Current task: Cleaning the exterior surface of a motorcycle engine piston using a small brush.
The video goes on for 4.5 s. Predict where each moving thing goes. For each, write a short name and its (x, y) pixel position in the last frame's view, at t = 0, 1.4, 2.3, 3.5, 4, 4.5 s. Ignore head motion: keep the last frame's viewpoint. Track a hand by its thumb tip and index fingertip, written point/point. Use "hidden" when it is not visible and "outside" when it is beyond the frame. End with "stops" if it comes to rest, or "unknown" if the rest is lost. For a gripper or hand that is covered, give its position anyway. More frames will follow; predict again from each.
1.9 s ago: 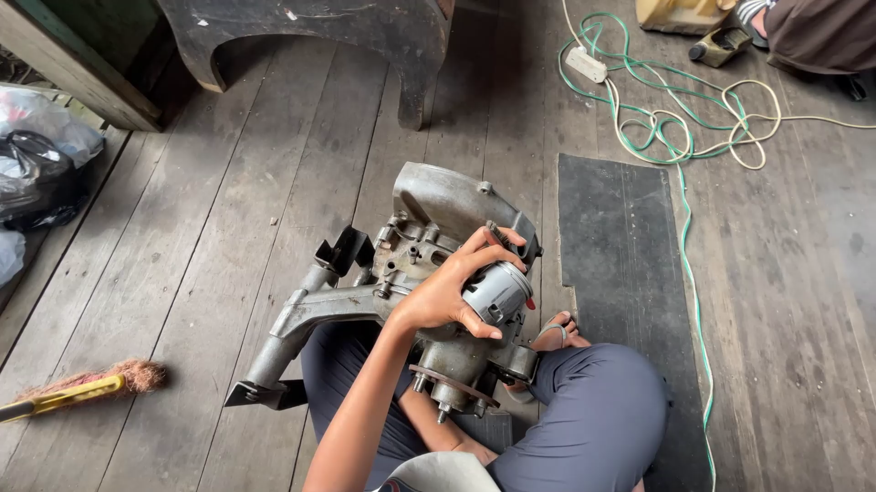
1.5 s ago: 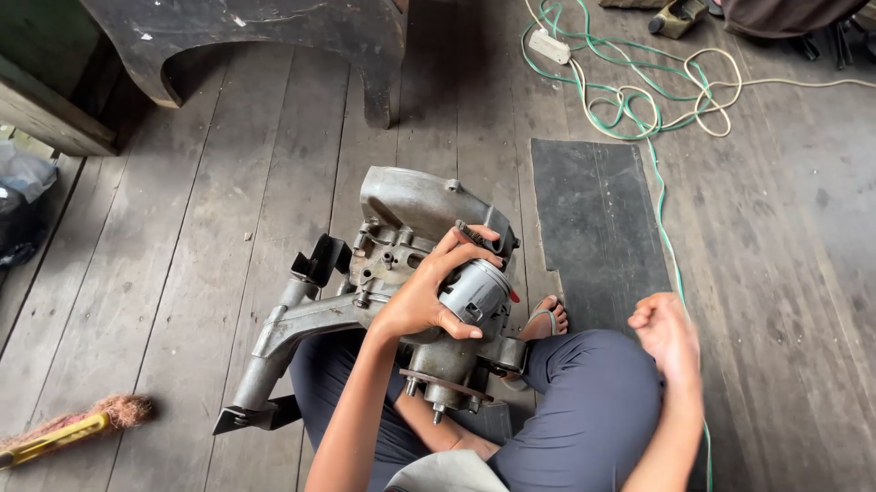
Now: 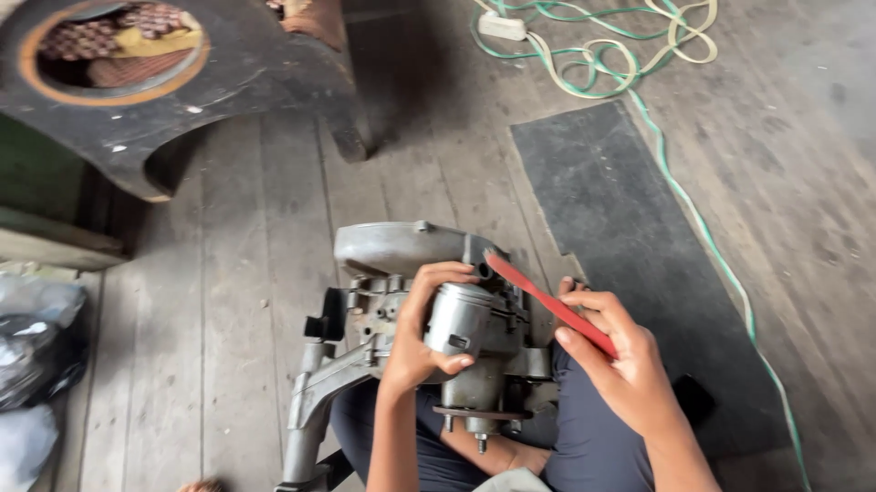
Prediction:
silver metal piston: (458, 318) (451, 313) (456, 307) (455, 306) (448, 319) (463, 347)
small red brush: (550, 303) (525, 299) (525, 304) (514, 313) (514, 330) (511, 342)
left hand: (481, 360)/(470, 282) (482, 360)/(462, 274) (487, 345)/(460, 274) (486, 344)/(459, 272) (478, 373)/(446, 280) (489, 394)/(466, 309)
right hand: (561, 340)/(562, 307) (542, 323)/(526, 289) (546, 325)/(529, 296) (538, 326)/(536, 310) (541, 343)/(537, 328) (538, 351)/(534, 335)

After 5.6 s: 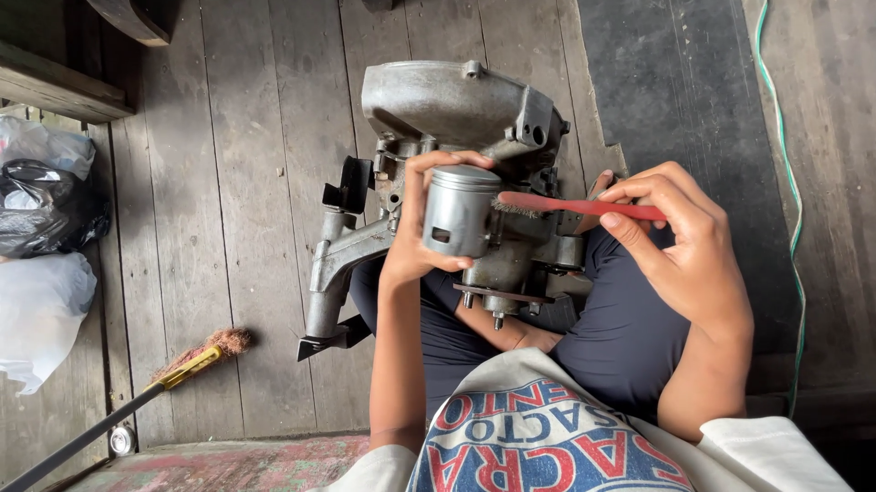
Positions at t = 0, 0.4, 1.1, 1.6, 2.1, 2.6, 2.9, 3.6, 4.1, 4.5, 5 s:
silver metal piston: (460, 210) (449, 231) (449, 204) (453, 206) (455, 208) (466, 224) (463, 221) (462, 224) (469, 223) stops
small red brush: (580, 206) (597, 206) (618, 209) (622, 222) (586, 220) (537, 210) (501, 233) (522, 241) (528, 232) (537, 229) (537, 224)
left hand: (477, 269)/(455, 160) (481, 276)/(460, 186) (489, 248)/(442, 161) (483, 249)/(462, 166) (503, 248)/(444, 152) (505, 255)/(466, 170) (506, 247)/(455, 171) (509, 241)/(448, 172) (513, 240)/(453, 172) stops
right hand: (603, 222)/(608, 203) (618, 221)/(628, 198) (639, 219)/(650, 195) (645, 218)/(656, 196) (613, 234)/(611, 212) (579, 221)/(564, 206) (555, 231)/(529, 217) (573, 237)/(551, 224) (576, 233)/(556, 220) (584, 233)/(565, 216) (586, 231)/(564, 215)

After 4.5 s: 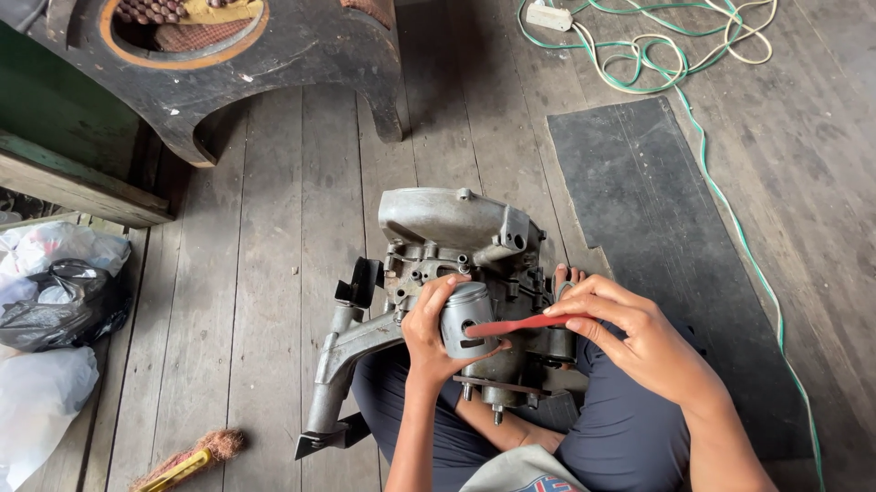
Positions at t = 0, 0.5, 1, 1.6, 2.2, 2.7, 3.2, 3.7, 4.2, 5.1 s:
small red brush: (527, 324) (527, 320) (528, 312) (523, 333) (533, 305) (517, 342) (530, 310) (516, 339) (531, 311) (524, 328)

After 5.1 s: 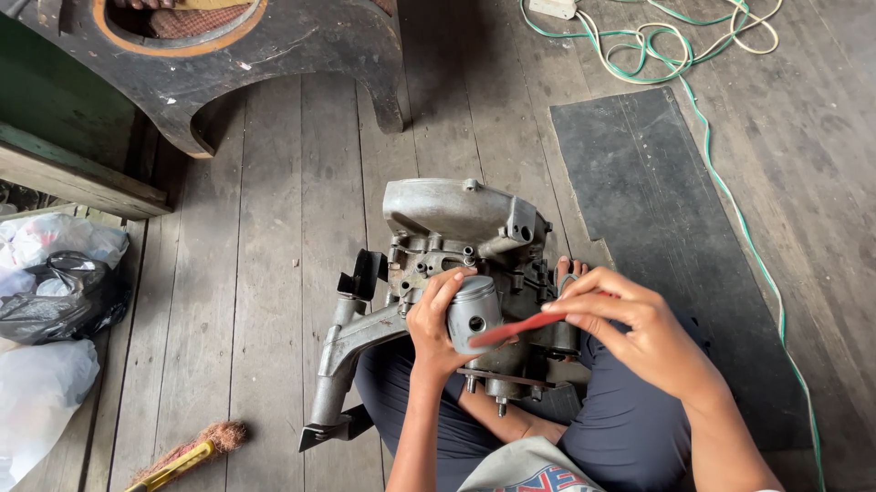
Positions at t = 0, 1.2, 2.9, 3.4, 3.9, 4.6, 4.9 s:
small red brush: (528, 324) (510, 273) (505, 270) (504, 276) (504, 264) (490, 264) (520, 225)
left hand: (510, 325)/(462, 273) (518, 339)/(475, 278) (523, 334)/(476, 261) (518, 340)/(474, 266) (526, 333)/(477, 259) (512, 331)/(468, 259) (514, 316)/(468, 254)
right hand: (570, 325)/(549, 309) (571, 285)/(545, 285) unknown

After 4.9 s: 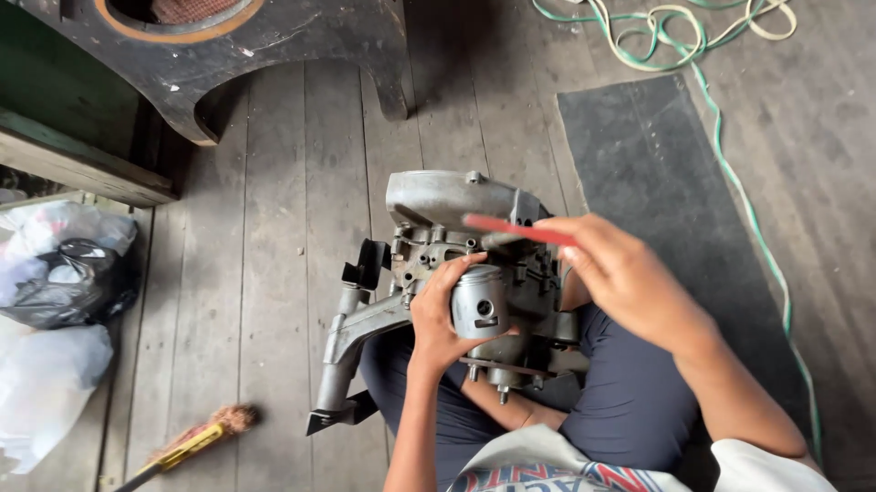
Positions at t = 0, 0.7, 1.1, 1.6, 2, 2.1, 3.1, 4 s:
small red brush: (527, 232) (536, 329) (539, 316) (528, 336) (528, 333) (539, 314) (550, 310) (538, 324)
right hand: (568, 260)/(544, 230) (573, 336)/(570, 322) (569, 331)/(565, 318) (558, 344)/(552, 330) (557, 345)/(548, 331) (568, 329)/(562, 313) (578, 324)/(571, 308) (571, 336)/(567, 320)

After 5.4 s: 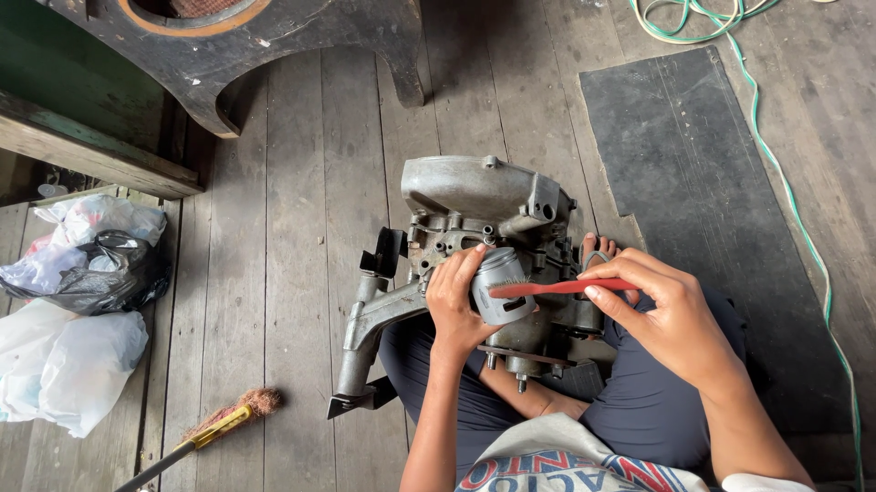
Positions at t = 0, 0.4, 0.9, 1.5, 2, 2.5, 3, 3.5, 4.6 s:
small red brush: (561, 287) (560, 286) (559, 299) (562, 304) (559, 299) (564, 296) (562, 298) (551, 308) (561, 292)

